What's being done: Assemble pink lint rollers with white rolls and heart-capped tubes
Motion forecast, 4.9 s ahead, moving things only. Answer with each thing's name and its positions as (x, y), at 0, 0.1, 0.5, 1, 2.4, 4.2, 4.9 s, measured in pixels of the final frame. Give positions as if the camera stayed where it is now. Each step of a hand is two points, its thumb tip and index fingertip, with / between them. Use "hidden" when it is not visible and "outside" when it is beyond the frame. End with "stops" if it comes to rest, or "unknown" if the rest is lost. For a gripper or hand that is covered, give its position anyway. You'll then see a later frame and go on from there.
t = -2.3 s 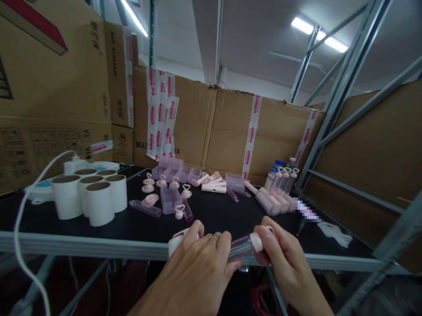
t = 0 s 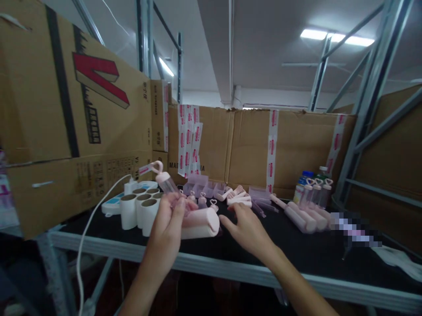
pink lint roller with heart-capped handle: (187, 211) (178, 207) (166, 207) (161, 206) (244, 242) (288, 208) (288, 208)
translucent purple roller cover: hidden hidden (202, 211) (222, 186) (266, 256) (286, 216) (286, 216)
left hand: (184, 199)/(186, 200) (177, 194)/(175, 196) (170, 192)/(159, 196) (155, 193)/(152, 196) (248, 224)/(241, 221) (166, 197)/(153, 192) (158, 204)/(155, 207)
right hand: (224, 216)/(228, 212) (212, 213)/(220, 208) (195, 214)/(210, 206) (233, 191)/(237, 181) (273, 223)/(271, 219) (284, 228)/(279, 223) (268, 240)/(262, 239)

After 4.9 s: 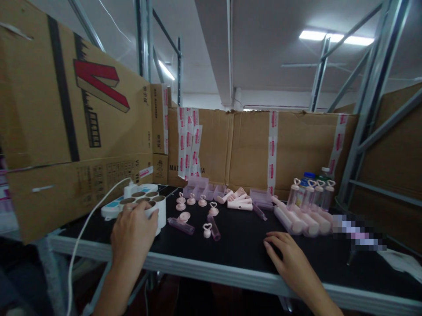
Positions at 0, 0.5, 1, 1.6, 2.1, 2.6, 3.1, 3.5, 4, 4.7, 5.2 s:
white adhesive roll: (148, 218) (159, 202) (165, 219) (163, 218) (159, 214) (160, 214) (195, 225) (227, 236) (228, 240) (209, 221) (223, 223)
round pink end plug: (185, 215) (185, 215) (185, 215) (185, 215) (184, 215) (187, 210) (245, 231) (239, 215) (219, 212) (196, 209) (205, 212)
round pink end plug: (182, 219) (182, 219) (182, 219) (182, 219) (181, 220) (210, 227) (242, 235) (244, 232) (243, 233) (242, 233) (240, 236)
left hand: (155, 209)/(153, 212) (146, 199)/(133, 198) (159, 206)/(161, 201) (166, 200)/(166, 201) (161, 197)/(165, 197) (165, 197)/(165, 197) (206, 209)/(201, 203) (240, 232)/(231, 209) (239, 234)/(239, 215) (205, 210)/(203, 204) (219, 213)/(210, 209)
right hand: (268, 244)/(262, 243) (262, 238)/(258, 233) (243, 213)/(237, 207) (214, 211)/(210, 207) (186, 201)/(187, 194) (186, 208)/(186, 200) (242, 233)/(235, 226) (242, 215)/(244, 212) (242, 233)/(235, 225) (242, 237)/(244, 235) (237, 244)/(242, 232)

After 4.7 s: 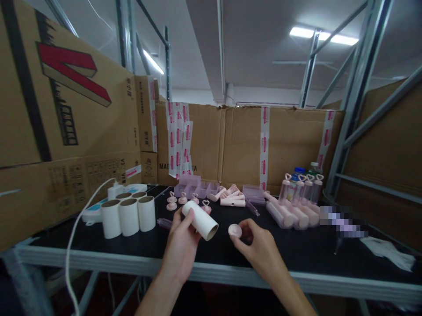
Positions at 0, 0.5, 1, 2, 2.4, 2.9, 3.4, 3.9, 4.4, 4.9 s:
white adhesive roll: (200, 220) (214, 222) (216, 223) (218, 225) (219, 229) (227, 246) (191, 228) (192, 232) (201, 235) (214, 237)
round pink end plug: (187, 208) (199, 209) (200, 209) (198, 212) (200, 209) hidden hidden hidden hidden hidden
round pink end plug: (235, 231) (232, 234) (233, 238) (240, 241) (238, 252) (213, 250) (193, 249) (193, 252) (205, 254) (220, 262)
pink roller frame: (233, 202) (233, 202) (233, 202) (233, 202) (233, 202) (233, 202) (227, 200) (226, 204) (244, 216) (231, 241)
left hand: (196, 209)/(193, 203) (210, 212)/(201, 208) (212, 213)/(202, 209) (216, 218)/(200, 209) (217, 220)/(204, 206) (229, 226)/(227, 210) (190, 213)/(192, 209) (192, 214)/(195, 214) (199, 217)/(201, 216) (212, 218)/(210, 215)
right hand: (235, 235)/(237, 233) (229, 242)/(234, 231) (235, 248)/(235, 232) (235, 248)/(240, 235) (230, 259)/(239, 246) (214, 278)/(233, 208) (231, 202)/(228, 198) (227, 208)/(229, 206) (238, 202)/(239, 207) (228, 218)/(225, 231)

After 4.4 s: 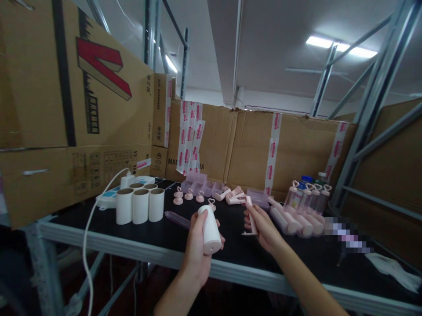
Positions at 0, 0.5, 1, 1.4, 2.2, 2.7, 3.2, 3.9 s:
white adhesive roll: (209, 229) (223, 232) (230, 239) (240, 249) (247, 256) (252, 256) (217, 222) (220, 233)
round pink end plug: (212, 248) (228, 256) hidden hidden hidden hidden hidden hidden
pink roller frame: (251, 217) (239, 238) (245, 237) (258, 254) (265, 260) (266, 260) (229, 223) (231, 232)
translucent purple handle tube: (259, 208) (259, 208) (259, 208) (259, 208) (259, 208) (259, 208) (259, 208) (250, 274)
left hand: (209, 211)/(209, 211) (223, 214)/(219, 211) (234, 221)/(226, 213) (246, 230)/(239, 218) (257, 241)/(250, 223) (263, 245)/(247, 214) (218, 207)/(225, 206) (231, 217)/(229, 218)
right hand: (246, 202)/(246, 208) (238, 215)/(233, 228) (245, 213)/(239, 227) (257, 216)/(247, 225) (264, 218)/(255, 232) (269, 221)/(252, 220) (261, 199)/(260, 202) (248, 216)/(251, 214)

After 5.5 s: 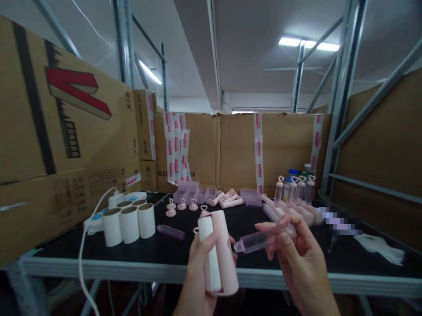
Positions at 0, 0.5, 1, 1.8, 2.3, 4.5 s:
white adhesive roll: (209, 254) (211, 257) (213, 254) (218, 255) (233, 263) (174, 260)
pink roller frame: (224, 252) (227, 255) (229, 254) (234, 255) (244, 258) (176, 253)
translucent purple handle tube: (264, 239) (274, 238) (270, 239) (276, 238) (283, 232) (157, 224)
left hand: (218, 231)/(220, 233) (222, 232)/(219, 230) (226, 232)/(221, 229) (234, 233)/(228, 230) (235, 237)/(219, 209) (176, 216)/(181, 207)
right hand: (279, 230)/(282, 229) (279, 239)/(276, 230) (273, 249)/(273, 240) (267, 251)/(270, 245) (259, 244)/(265, 235) (196, 228)/(196, 229)

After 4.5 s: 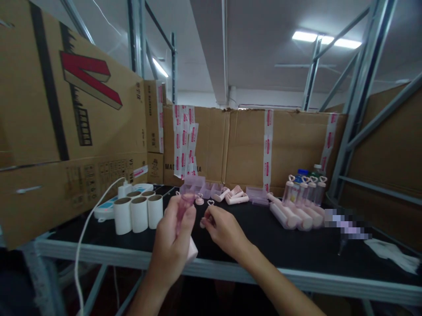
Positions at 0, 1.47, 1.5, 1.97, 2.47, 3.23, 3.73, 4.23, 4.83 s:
white adhesive roll: (191, 250) (183, 247) (184, 247) (177, 248) (167, 232) (193, 241) (211, 247) (224, 235) (246, 248)
pink roller frame: (193, 243) (194, 230) (195, 230) (189, 228) (175, 219) (193, 228) (206, 234) (210, 229) (232, 241)
translucent purple handle tube: (185, 211) (233, 236) (233, 236) (226, 230) (208, 211) (199, 209) (192, 207) (194, 216) (206, 227)
pink heart-loop cap: (204, 222) (250, 230) (251, 230) (249, 225) (222, 198) (197, 189) (177, 181) (172, 204) (177, 217)
translucent purple roller cover: (256, 193) (256, 193) (256, 193) (256, 193) (256, 193) (254, 181) (259, 186) (282, 228) (257, 237)
left hand: (193, 207)/(196, 198) (241, 242)/(239, 244) (241, 242)/(240, 244) (235, 232)/(234, 222) (214, 216)/(212, 200) unknown
right hand: (206, 220)/(206, 221) (248, 224)/(246, 230) (249, 223)/(247, 229) (248, 216)/(247, 227) (252, 182)/(248, 180) (253, 182)/(255, 178) (261, 185)/(262, 180) (287, 212)/(269, 214) (261, 232)/(250, 227)

